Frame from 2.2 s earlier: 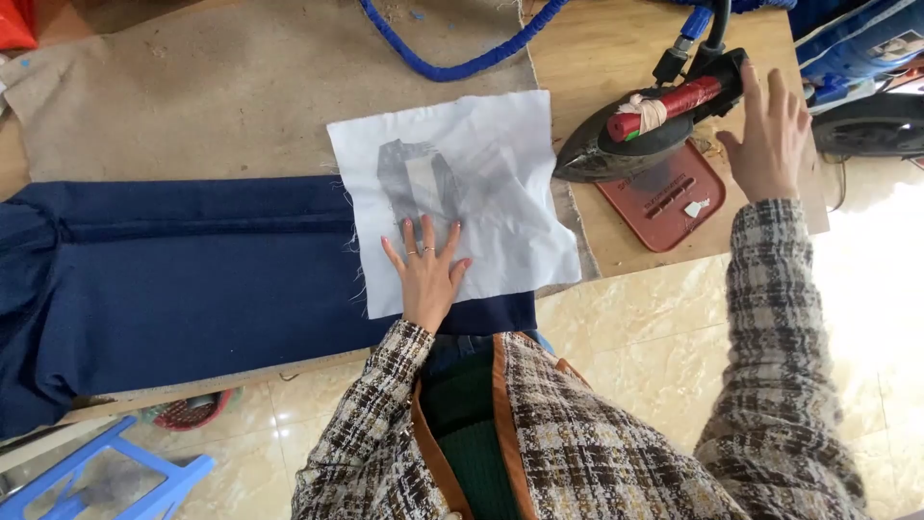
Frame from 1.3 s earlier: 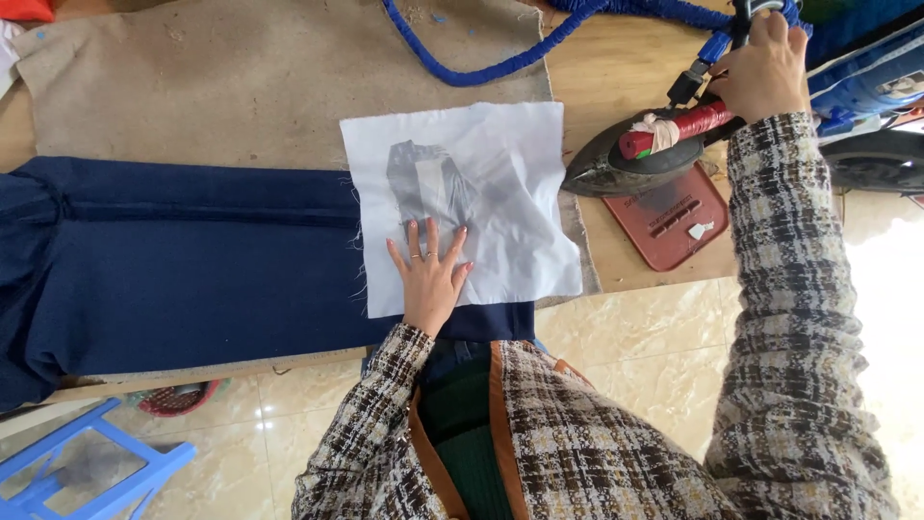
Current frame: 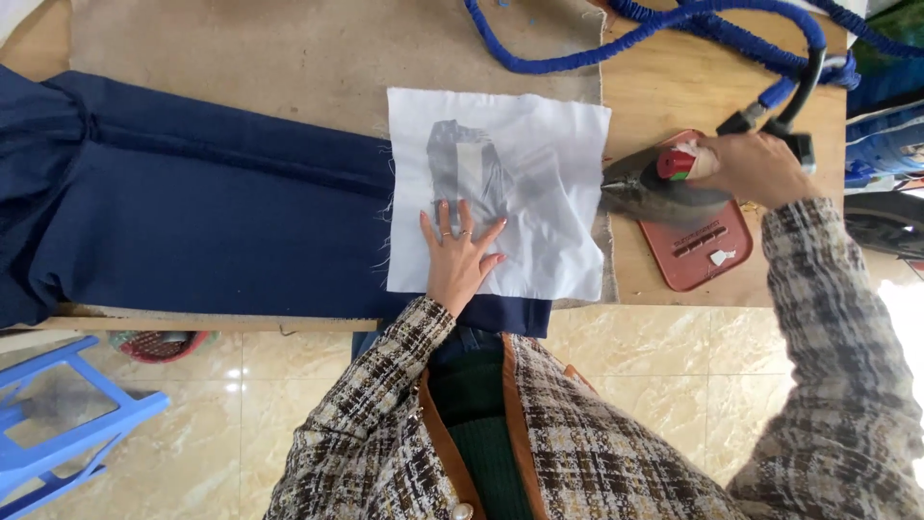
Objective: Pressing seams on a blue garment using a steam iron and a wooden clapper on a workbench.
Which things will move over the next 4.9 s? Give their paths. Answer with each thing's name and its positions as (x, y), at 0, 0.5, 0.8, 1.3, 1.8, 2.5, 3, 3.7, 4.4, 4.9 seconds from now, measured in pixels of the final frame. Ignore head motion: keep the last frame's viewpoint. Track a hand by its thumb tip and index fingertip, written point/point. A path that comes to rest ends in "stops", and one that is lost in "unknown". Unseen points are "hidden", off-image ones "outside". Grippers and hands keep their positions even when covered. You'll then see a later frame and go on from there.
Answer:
steam iron with red handle: (686, 181) (632, 252) (676, 233) (671, 255) (552, 244) (493, 218) (484, 214) (495, 216) (489, 218) (515, 218)
white pressing cloth: (497, 195) (497, 195) (473, 201) (486, 199) (477, 185) stops
navy blue trousers: (224, 209) (224, 209) (224, 209) (224, 209) (224, 209) (224, 209) (224, 209) (198, 207) (213, 211) (219, 211)
left hand: (505, 256)/(504, 215) (493, 260)/(490, 217) (519, 263)/(507, 222) (573, 319)/(589, 289) (459, 240)/(442, 200) (378, 208)/(345, 173) (344, 198)/(318, 166) (160, 158)/(127, 124) (136, 140)/(124, 116) (139, 136)/(123, 114)
right hand: (681, 178)/(699, 164) (640, 248)/(649, 207) (695, 227)/(720, 187) (681, 243)/(703, 209) (538, 243)/(561, 220) (466, 215)/(499, 199) (451, 207)/(491, 191) (460, 212)/(493, 182) (435, 210)/(474, 189) (476, 209)/(512, 190)

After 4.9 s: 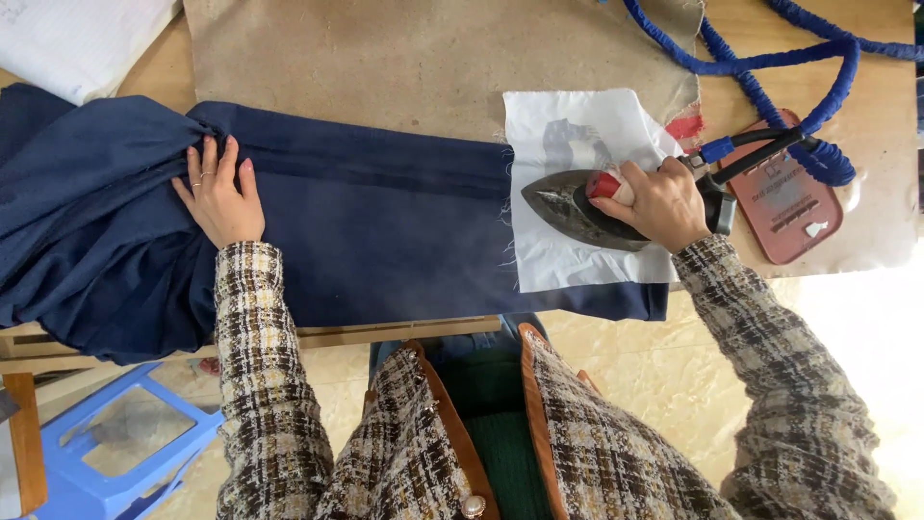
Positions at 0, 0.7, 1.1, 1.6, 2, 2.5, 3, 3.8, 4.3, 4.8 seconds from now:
steam iron with red handle: (606, 205) (593, 203) (595, 210) (595, 210) (595, 210) (611, 205) (601, 206) (555, 205) (519, 198) (514, 194)
red iron rest pad: (781, 191) (781, 191) (781, 191) (789, 193) (759, 215) (755, 223) stops
navy blue trousers: (318, 224) (308, 229) (311, 223) (309, 222) (317, 222) (316, 223) (312, 222) (308, 222) (304, 225) (292, 239)
left hand: (249, 159)/(232, 138) (236, 160)/(225, 138) (229, 162)/(221, 140) (228, 165)/(219, 143) (231, 165)/(222, 142) (247, 153)/(222, 137) (255, 157)/(220, 141) (227, 157)/(213, 138) stops
right hand: (594, 201)/(628, 180) (588, 204)/(611, 155) (766, 263)/(789, 261) (745, 258)/(747, 264) (717, 280)/(718, 287) (658, 223)/(676, 194) (589, 211)/(620, 184) (524, 204)/(560, 180) (485, 195)/(519, 171) (473, 201)/(504, 167)

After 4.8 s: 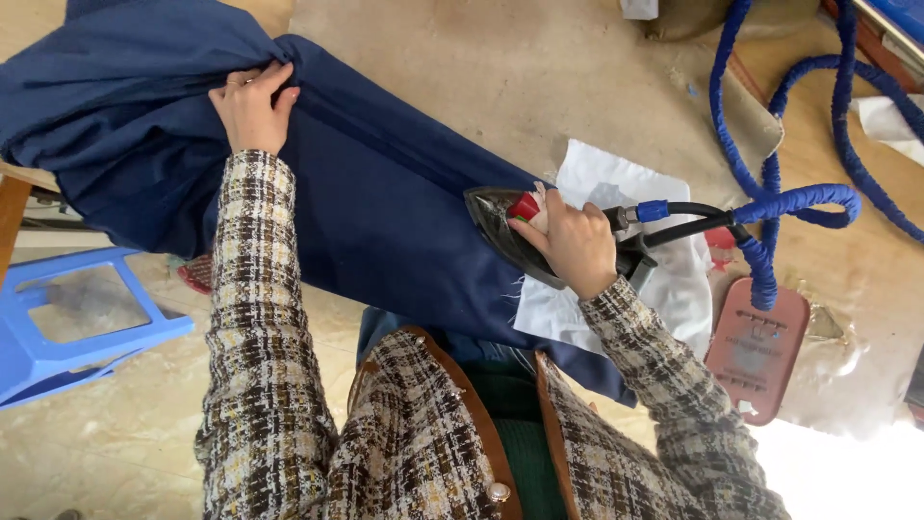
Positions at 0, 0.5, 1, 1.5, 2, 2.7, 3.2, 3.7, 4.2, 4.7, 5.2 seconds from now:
steam iron with red handle: (546, 231) (472, 186) (403, 137) (397, 128) (393, 125) (395, 130) (486, 197) (484, 204) (471, 214) (471, 211) (487, 204)
navy blue trousers: (325, 188) (286, 171) (265, 179) (261, 172) (258, 171) (258, 171) (262, 169) (283, 152) stops
left hand: (295, 87)/(292, 63) (269, 79)/(283, 58) (270, 77)/(284, 55) (270, 74)/(284, 52) (263, 71)/(281, 55) (259, 67)/(280, 56) (255, 68)/(277, 57) (342, 58)/(326, 53) outside outside outside
right hand: (513, 224)/(554, 205) (414, 169)/(460, 144) (323, 109)/(367, 74) (315, 101)/(359, 60) (312, 92)/(356, 58) (318, 98)/(358, 66) (431, 177)/(468, 145) (427, 174)/(466, 159) (422, 169)/(462, 150) (425, 165)/(464, 145) (427, 166)/(464, 142)

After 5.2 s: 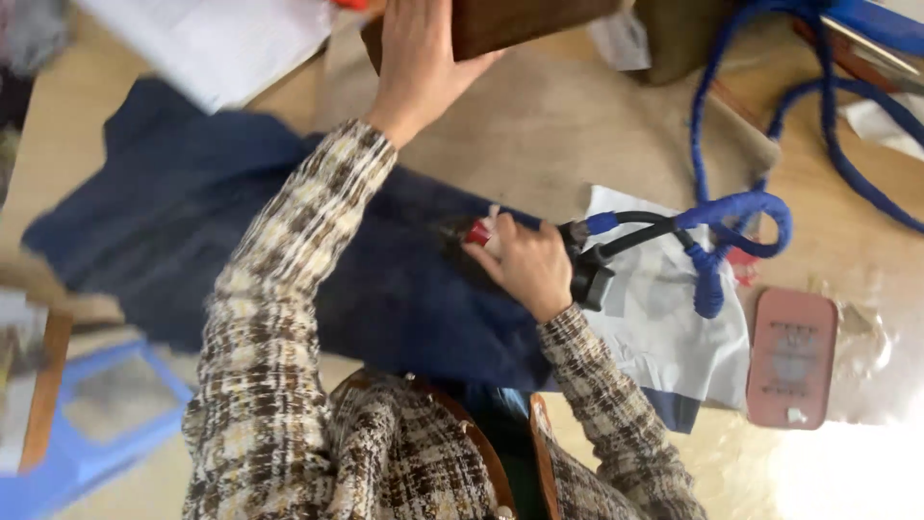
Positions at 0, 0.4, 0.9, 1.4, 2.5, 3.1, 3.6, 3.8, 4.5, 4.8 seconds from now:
steam iron with red handle: (513, 257) (455, 227) (421, 208) (586, 276) (622, 287) (689, 308) (705, 315) (696, 310) (686, 302) (686, 302)
wooden clapper: (488, 23) (176, 309) (244, 386) (302, 303) (418, 224) (416, 224) stops
blue steam hose: (715, 209) (715, 209) (715, 209) (715, 209) (715, 209) (715, 209) (715, 209) (715, 209) (715, 209) (898, 220)
left hand: (504, 37)/outside (194, 341)/(226, 288) (225, 412)/(266, 367) (342, 326)/(298, 291) (436, 256)/(454, 202) (439, 256)/(450, 199) (440, 255)/(443, 196) (441, 256)/(439, 195) (438, 255)/(430, 196) (440, 251)/(429, 196)
right hand: (467, 245)/(498, 218) (394, 215)/(438, 194) (368, 191)/(397, 159) (557, 271)/(591, 245) (599, 285)/(630, 260) (679, 311)/(715, 290) (693, 317)/(728, 295) (681, 308)/(715, 279) (840, 296)/(830, 294) outside

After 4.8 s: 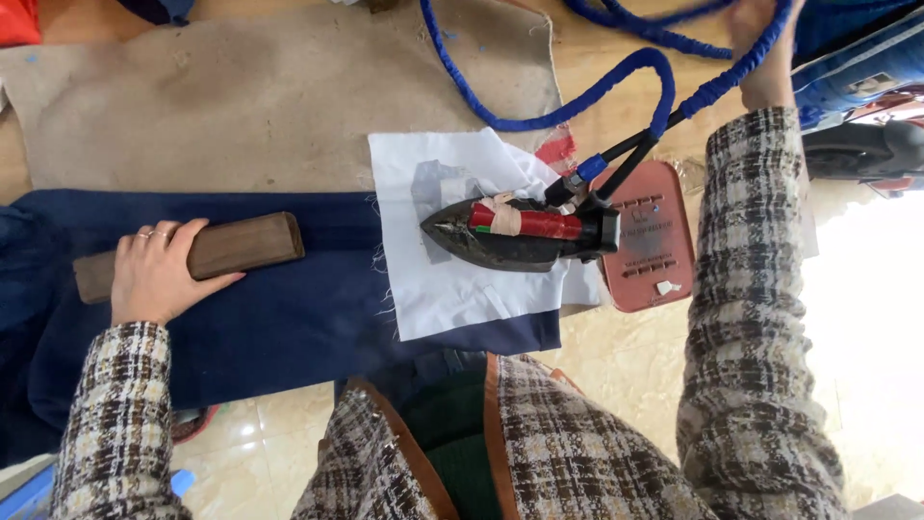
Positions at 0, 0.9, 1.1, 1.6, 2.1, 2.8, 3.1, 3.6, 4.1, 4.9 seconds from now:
steam iron with red handle: (517, 231) (494, 241) (452, 246) (427, 248) (433, 243) (529, 249) (529, 246) (528, 247) (528, 247) (472, 249)
blue steam hose: (606, 84) (577, 123) stops
right hand: (734, 9)/(711, 12) (460, 251)/(486, 220) (413, 256)/(446, 230) (377, 257)/(415, 229) (382, 257)/(414, 223) (497, 253)/(532, 230) (494, 254)/(531, 231) (493, 255)/(530, 230) (493, 256)/(528, 229) (425, 258)/(459, 229)

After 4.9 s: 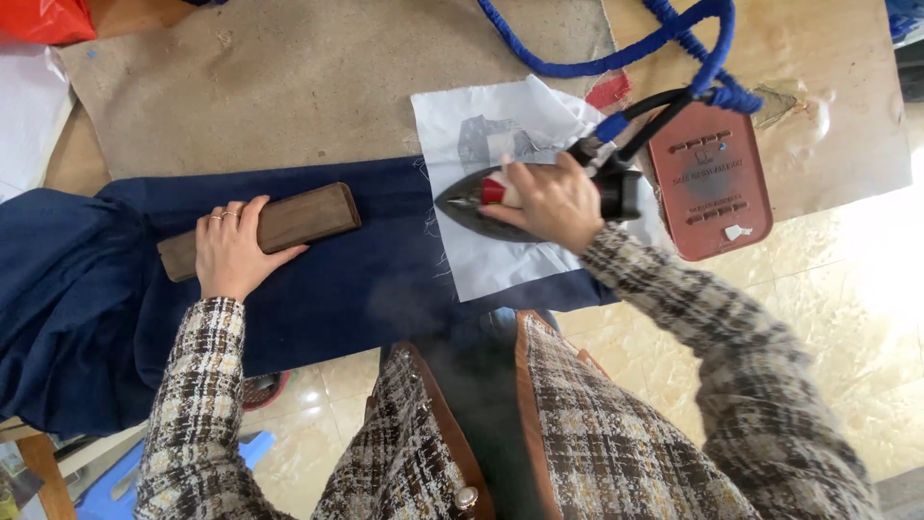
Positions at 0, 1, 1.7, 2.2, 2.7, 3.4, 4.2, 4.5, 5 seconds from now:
steam iron with red handle: (525, 199) (466, 203) (466, 202) (465, 202) (447, 209) (469, 221) (699, 164) (725, 153) (727, 154)
wooden clapper: (260, 231) (261, 232) (260, 232) (260, 232) (261, 232) (263, 232) (257, 230) (372, 208) (534, 199)
left hand: (304, 250)/(265, 201) (306, 251)/(268, 201) (308, 251)/(268, 201) (307, 251)/(268, 201) (308, 252)/(269, 201) (306, 252)/(270, 202) (303, 249)/(268, 194) (414, 237)/(391, 173) (564, 227)/(565, 167)
right hand: (480, 210)/(513, 178) (416, 215)/(447, 178) (419, 214)/(448, 177) (419, 213)/(447, 177) (394, 224)/(419, 182) (427, 247)/(447, 202) (688, 128)/(694, 119) (732, 110)/(752, 124) (740, 131)/(751, 108)

